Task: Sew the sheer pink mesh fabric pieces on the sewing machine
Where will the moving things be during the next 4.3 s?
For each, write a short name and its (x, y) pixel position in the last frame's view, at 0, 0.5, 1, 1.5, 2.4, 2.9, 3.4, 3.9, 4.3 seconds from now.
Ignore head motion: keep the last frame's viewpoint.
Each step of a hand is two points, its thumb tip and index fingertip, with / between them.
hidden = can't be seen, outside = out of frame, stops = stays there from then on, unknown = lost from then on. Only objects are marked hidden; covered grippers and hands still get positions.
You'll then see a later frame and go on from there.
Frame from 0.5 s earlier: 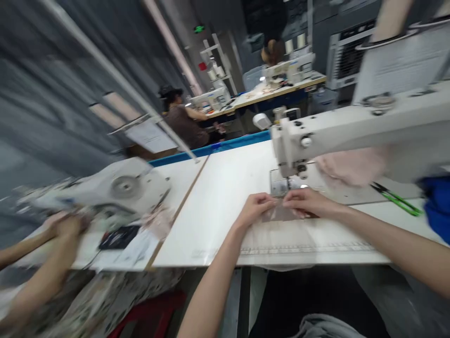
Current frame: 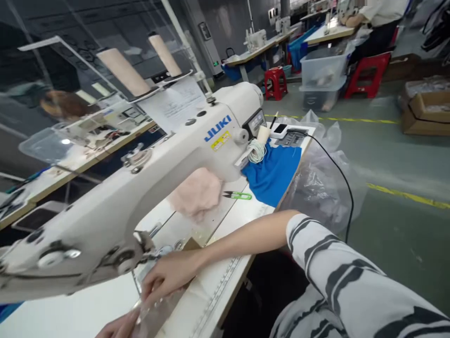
sheer pink mesh fabric piece: (156, 317) outside (168, 326) (161, 337) (146, 334) outside outside (176, 301) (179, 295)
right hand: (144, 326)/(148, 308) (149, 316)/(158, 307) (152, 313)/(166, 306) (136, 332)/(144, 307) (148, 306)/(137, 318) (175, 302)/outside outside (168, 280)/(174, 281) (166, 276)/(176, 273)

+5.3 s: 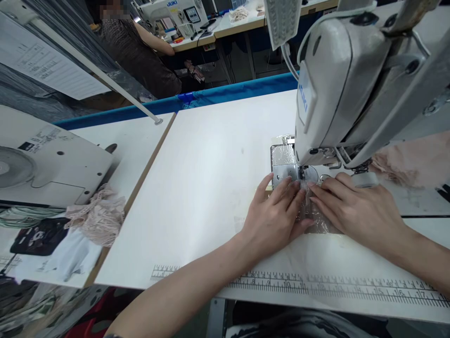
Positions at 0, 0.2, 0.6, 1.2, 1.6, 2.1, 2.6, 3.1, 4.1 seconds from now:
sheer pink mesh fabric piece: (314, 212) (315, 212) (315, 212) (314, 213) (314, 210) (308, 211) (313, 199) (318, 191) (312, 203)
left hand: (313, 221)/(306, 191) (311, 216)/(305, 188) (311, 215)/(306, 187) (311, 213)/(305, 186) (310, 212)/(305, 185) (293, 236)/(292, 231) (294, 202)/(307, 192) (304, 197)/(295, 211) (306, 207)/(301, 213)
right hand: (317, 195)/(313, 184) (317, 194)/(311, 181) (319, 192)/(312, 180) (320, 191)/(313, 178) (321, 190)/(312, 177) (329, 226)/(336, 235) (333, 202)/(316, 194) (337, 184)/(328, 192) (327, 201)/(317, 205)

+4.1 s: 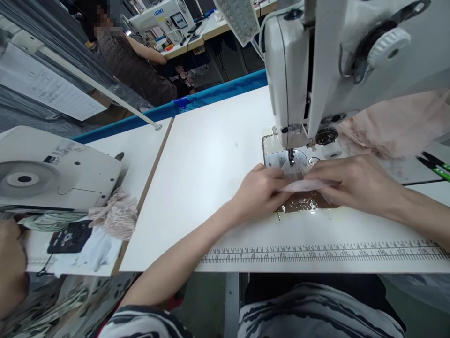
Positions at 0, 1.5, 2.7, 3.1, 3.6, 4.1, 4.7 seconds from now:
sheer pink mesh fabric piece: (300, 183) (296, 172) (295, 180) (295, 178) (296, 172) (294, 174) (293, 170)
left hand: (294, 187)/(292, 194) (289, 184)/(297, 167) (290, 206)/(301, 189) (292, 203)/(300, 187) (288, 187)/(297, 173) (291, 194)/(297, 180) (292, 193)/(295, 178)
right hand: (311, 179)/(304, 184) (315, 167)/(300, 169) (313, 185)/(304, 194) (310, 184)/(305, 193) (308, 175)/(301, 177) (306, 180)/(300, 180) (306, 182)/(298, 179)

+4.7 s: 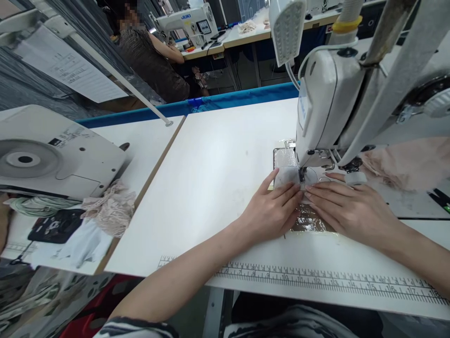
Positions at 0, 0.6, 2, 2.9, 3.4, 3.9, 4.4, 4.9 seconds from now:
sheer pink mesh fabric piece: (304, 187) (303, 185) (297, 204) (309, 199) (310, 197) (307, 197) stops
left hand: (301, 211)/(305, 195) (299, 203)/(303, 187) (293, 194)/(299, 188) (315, 223)/(307, 189) (315, 220)/(308, 188) (317, 233)/(308, 188) (306, 217)/(307, 196) (300, 214)/(304, 199)
right hand: (317, 202)/(308, 197) (316, 196)/(306, 189) (309, 208)/(301, 199) (320, 194)/(311, 178) (320, 192)/(309, 177) (323, 198)/(309, 190) (323, 209)/(308, 207) (323, 210)/(309, 212)

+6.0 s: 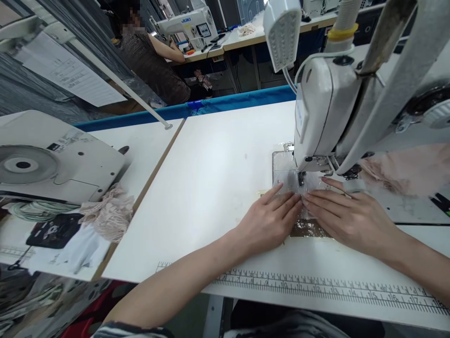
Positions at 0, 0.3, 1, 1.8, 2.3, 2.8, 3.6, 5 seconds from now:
sheer pink mesh fabric piece: (303, 195) (303, 192) (302, 189) (298, 180) (280, 193) (305, 215) (308, 221) (306, 225)
left hand: (296, 216)/(303, 202) (297, 212)/(302, 197) (308, 225)/(299, 196) (305, 205)/(297, 178) (320, 252)/(311, 232) (294, 207)/(286, 207) (293, 221)/(300, 218) (300, 214)/(302, 212)
right hand: (317, 209)/(306, 203) (317, 205)/(305, 198) (319, 205)/(306, 197) (321, 196)/(308, 185) (317, 213)/(296, 201) unknown

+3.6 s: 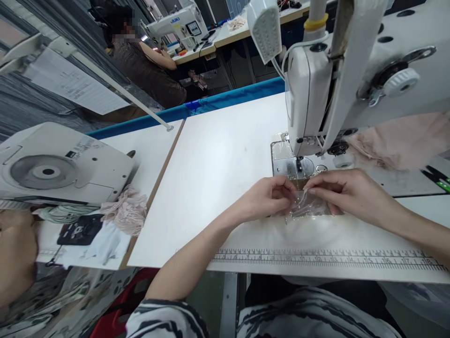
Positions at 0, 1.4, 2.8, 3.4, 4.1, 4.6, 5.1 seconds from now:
sheer pink mesh fabric piece: (305, 201) (303, 204) (315, 202) (316, 193) (310, 193) stops
left hand: (291, 202)/(298, 199) (297, 194)/(299, 193) (302, 205)/(307, 199) (305, 199)/(307, 185) (305, 199)/(304, 181) (306, 195)/(304, 177) (306, 194)/(304, 176)
right hand: (308, 190)/(304, 193) (309, 198)/(304, 195) (311, 182)/(309, 185) (322, 173)/(318, 167) (318, 183)/(307, 171) (318, 180)/(306, 167) (317, 180)/(306, 165)

